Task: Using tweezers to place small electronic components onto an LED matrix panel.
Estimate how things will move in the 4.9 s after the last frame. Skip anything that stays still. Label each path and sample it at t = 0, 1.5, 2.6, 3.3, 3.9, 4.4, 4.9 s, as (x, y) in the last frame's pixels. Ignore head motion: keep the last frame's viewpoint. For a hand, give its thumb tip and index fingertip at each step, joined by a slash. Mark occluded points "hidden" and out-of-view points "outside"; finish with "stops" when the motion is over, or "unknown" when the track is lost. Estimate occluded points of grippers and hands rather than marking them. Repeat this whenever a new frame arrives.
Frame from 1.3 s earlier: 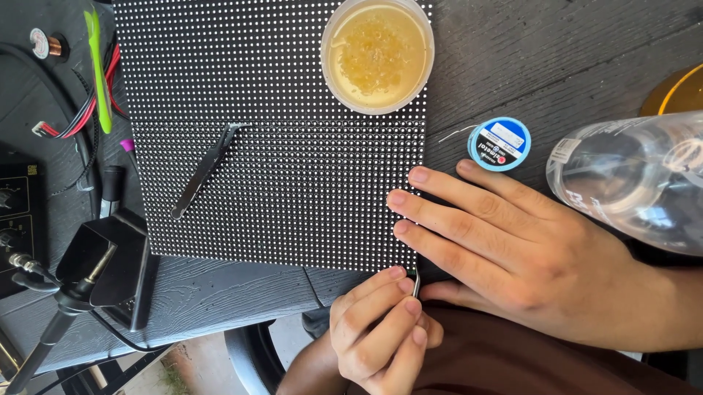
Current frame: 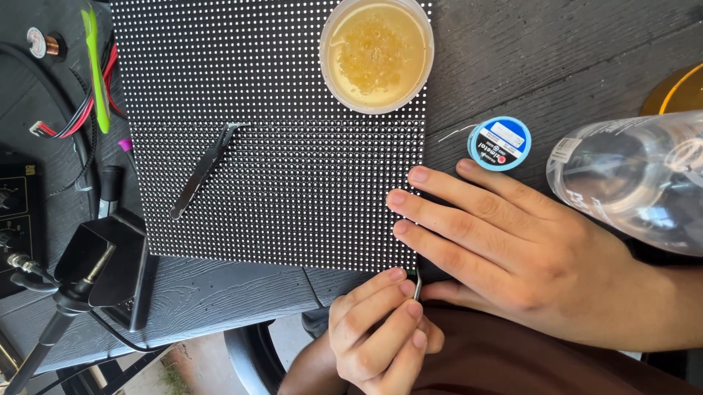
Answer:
silver-tipped curved tweezers: (416, 292) (411, 297) (392, 317) (357, 300) (356, 290) (363, 287) (362, 287)
left hand: (428, 323)/(416, 334) (424, 327)/(412, 339) (396, 346)/(385, 357) (357, 328)/(349, 336) (345, 318)/(354, 320) (353, 317)/(363, 317) (352, 317)/(362, 317)
right hand: (413, 280)/(398, 222) (403, 289)/(390, 227) (392, 303)/(374, 237) (376, 296)/(375, 275) (370, 285)/(370, 271) (375, 282)/(373, 271) (373, 278)/(372, 270)

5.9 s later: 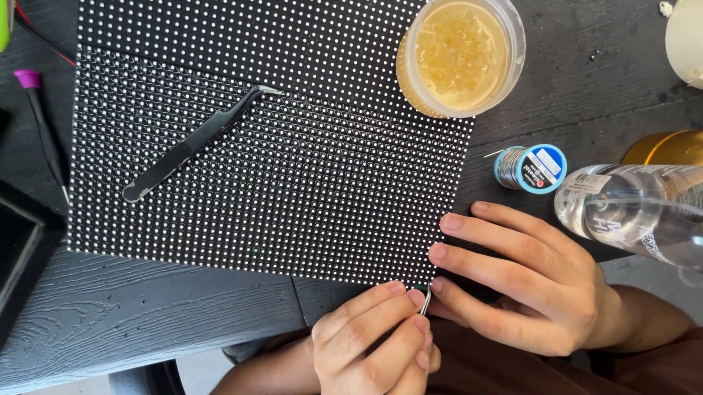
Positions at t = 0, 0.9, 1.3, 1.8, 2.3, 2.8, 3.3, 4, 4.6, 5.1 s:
left hand: (422, 343)/(425, 342) (425, 344)/(424, 347) (426, 342)/(426, 345) (426, 344)/(424, 345) (440, 339)/(437, 338) (442, 354)/(439, 352) (446, 353)/(438, 355) (441, 348)/(434, 354) (437, 347)/(431, 356) (429, 341)/(425, 364)
right hand: (438, 294)/(436, 285) (439, 295)/(437, 286) (438, 296)/(437, 286) (445, 289)/(442, 286) (447, 287)/(447, 284) (453, 289)/(449, 286) stops

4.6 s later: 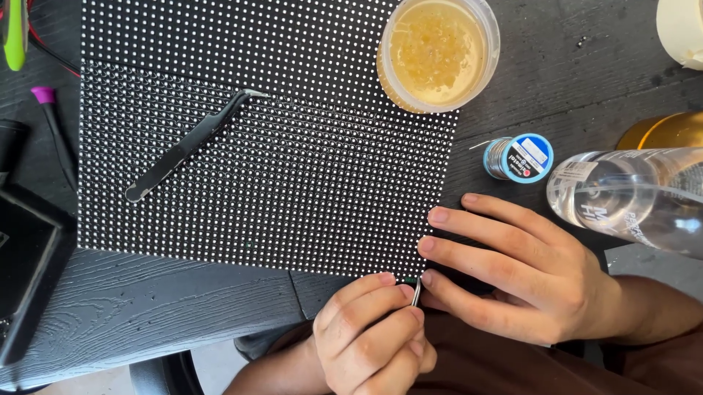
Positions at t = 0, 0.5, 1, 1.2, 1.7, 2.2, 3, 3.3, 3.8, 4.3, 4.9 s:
left hand: (415, 334)/(411, 343) (406, 328)/(404, 350) (411, 330)/(408, 346) (410, 329)/(408, 345) (413, 329)/(410, 344) (415, 327)/(411, 340) (413, 326)/(407, 348) (412, 327)/(410, 342) (412, 325)/(409, 341) (414, 325)/(411, 340) (408, 341)/(398, 357)
right hand: (433, 282)/(428, 278) (433, 279)/(428, 278) (432, 279)/(428, 276) (432, 279)/(428, 276) (432, 277)/(428, 278) (433, 283)/(428, 278) (433, 282)/(428, 278) (432, 281)/(428, 278) (433, 282)/(428, 278) (433, 282)/(427, 277) (424, 294)/(426, 280)

